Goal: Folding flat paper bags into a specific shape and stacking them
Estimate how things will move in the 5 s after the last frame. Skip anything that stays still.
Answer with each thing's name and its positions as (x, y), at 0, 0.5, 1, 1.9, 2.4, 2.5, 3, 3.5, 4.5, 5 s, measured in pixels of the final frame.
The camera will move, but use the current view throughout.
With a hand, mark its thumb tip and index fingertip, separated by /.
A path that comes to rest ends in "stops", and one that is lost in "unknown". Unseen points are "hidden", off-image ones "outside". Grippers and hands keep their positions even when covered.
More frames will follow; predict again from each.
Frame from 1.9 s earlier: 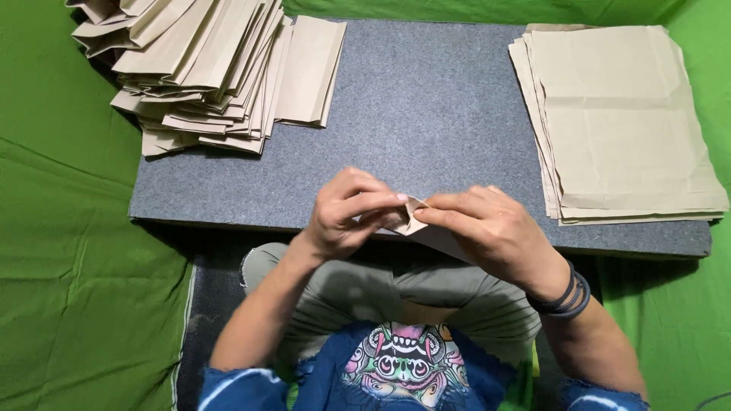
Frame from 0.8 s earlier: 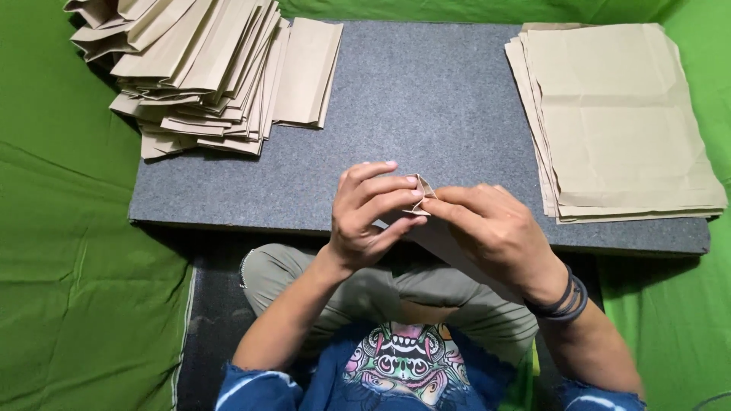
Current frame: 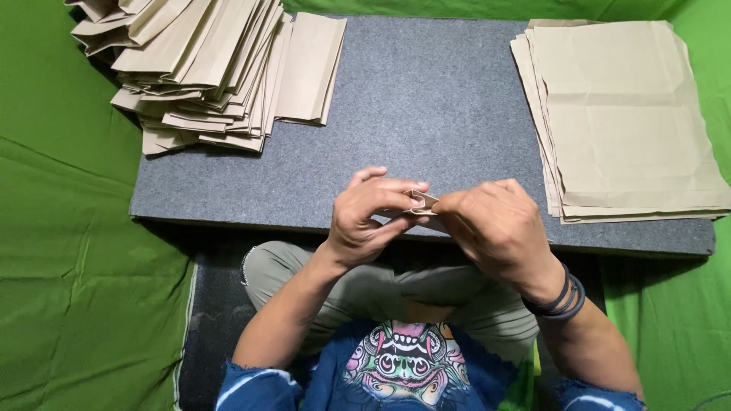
folded brown paper bag: (432, 215) (425, 224) (425, 222) (432, 237) (436, 234) stops
left hand: (425, 219)/(417, 208) (419, 216)/(423, 203) (422, 221)/(423, 178) (419, 220)/(420, 210) (424, 218)/(428, 213) (423, 220)/(424, 215) (422, 211)/(419, 215) (419, 214)/(422, 195) (412, 208)/(409, 174) (420, 218)/(416, 185)

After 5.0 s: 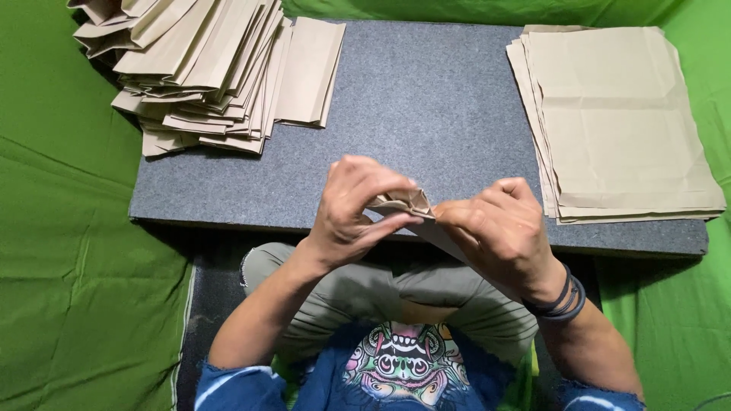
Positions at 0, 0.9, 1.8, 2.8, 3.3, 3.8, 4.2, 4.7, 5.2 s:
folded brown paper bag: (434, 231) (439, 235) (440, 215) (441, 224) (442, 225) (444, 231) (445, 232) (446, 229) (442, 213)
left hand: (419, 217)/(415, 184) (429, 219)/(430, 213) (421, 214)/(424, 216) (429, 206)/(421, 196) (431, 206)/(431, 198) (431, 213)/(429, 203) (429, 220)/(425, 210) (430, 223)/(428, 170) (429, 215)/(428, 204)
right hand: (445, 206)/(436, 217) (448, 206)/(442, 220) (451, 198)/(445, 216) (452, 198)/(436, 200) (449, 198)/(445, 205) (449, 199)/(444, 213) (452, 202)/(444, 214) (454, 203)/(450, 216) (453, 203)/(450, 215)

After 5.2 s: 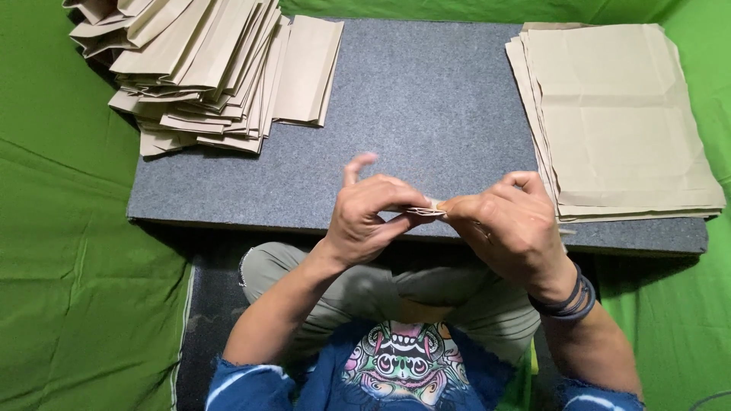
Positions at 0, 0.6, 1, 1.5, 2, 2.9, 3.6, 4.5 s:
folded brown paper bag: (441, 212) (437, 223) (426, 150) (431, 146) (421, 148) (422, 139) (422, 134) (420, 132)
left hand: (428, 214)/(427, 203) (410, 189)/(411, 184) (369, 126)/(364, 125) (372, 145)/(378, 130) (396, 156)/(377, 129) (424, 171)/(420, 128) (427, 171)/(419, 130) (439, 134)/(440, 112)
right hand: (452, 202)/(449, 214) (452, 200)/(448, 182) (423, 161)/(427, 130) (395, 184)/(401, 148) (428, 155)/(440, 127) (503, 126)/(504, 116) (503, 156)/(499, 121) (489, 151)/(488, 125)

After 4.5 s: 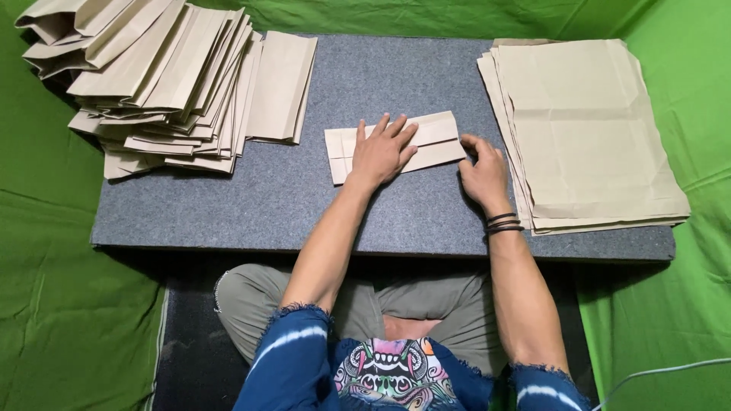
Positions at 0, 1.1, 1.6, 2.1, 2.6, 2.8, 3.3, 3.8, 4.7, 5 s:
folded brown paper bag: (395, 147) (371, 170) stops
left hand: (414, 149)/(415, 128) (391, 177)/(391, 157) (416, 166)/(426, 150) (416, 168)/(418, 149) (418, 171)/(422, 154) (419, 170)/(421, 153) (411, 173)/(414, 163) (406, 203)/(388, 166) (416, 187)/(398, 157) (419, 176)/(412, 149)
right hand: (464, 165)/(462, 140) (448, 188)/(441, 160) (436, 182)/(437, 177) (435, 178)/(438, 162) (435, 177)/(431, 167) (436, 177)/(430, 163) (435, 179)/(429, 170) stops

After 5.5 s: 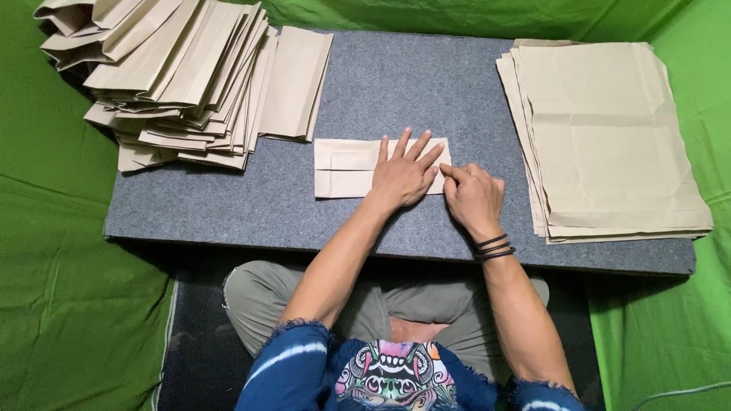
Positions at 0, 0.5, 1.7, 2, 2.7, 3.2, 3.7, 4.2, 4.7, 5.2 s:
folded brown paper bag: (383, 168) (382, 168) (409, 194) (414, 205) stops
left hand: (434, 170)/(438, 147) (423, 184)/(419, 155) (381, 189)/(370, 185) (386, 213)/(378, 205) (441, 240)/(436, 196) (437, 223)/(414, 178) (435, 220)/(412, 178) (435, 221)/(412, 179) (420, 238)/(399, 191) (388, 272)/(371, 222)
right hand: (450, 179)/(441, 172) (450, 179)/(441, 171) (457, 161)/(453, 155) (439, 167)/(449, 153) (441, 168)/(449, 152) (442, 166)/(443, 157) (429, 179)/(424, 172) (430, 162)/(426, 149) (426, 156)/(430, 136) (417, 153)/(430, 131)

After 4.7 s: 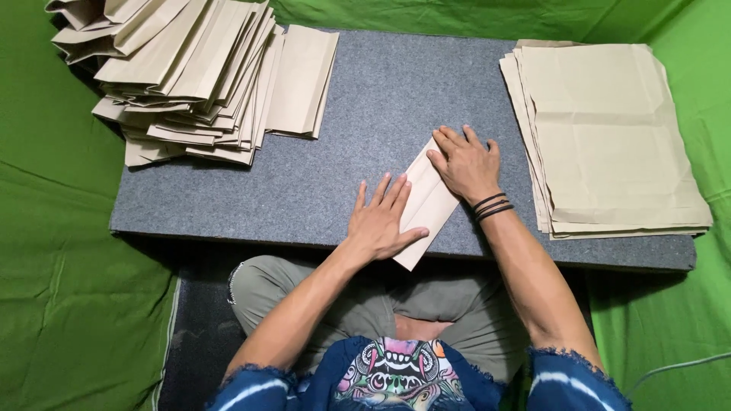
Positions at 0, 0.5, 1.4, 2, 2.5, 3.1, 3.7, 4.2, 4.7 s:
folded brown paper bag: (425, 201) (424, 202) (424, 199) (426, 200) (422, 199) (443, 208) (443, 215) (442, 214) (434, 209)
left hand: (426, 231)/(406, 186) (395, 265)/(378, 217) (419, 184)/(424, 162) (378, 230)/(386, 207) (402, 249)/(421, 232) (403, 209)/(414, 201) (405, 200)/(400, 190) (395, 191)/(388, 176) (397, 198)/(391, 174)
right hand: (432, 152)/(436, 133) (424, 149)/(435, 128) (428, 148)/(436, 127) (444, 133)/(449, 117) (450, 131)/(458, 116) (444, 208)/(436, 187) (452, 203)/(433, 190) (447, 205)/(422, 194) (447, 205)/(420, 188)

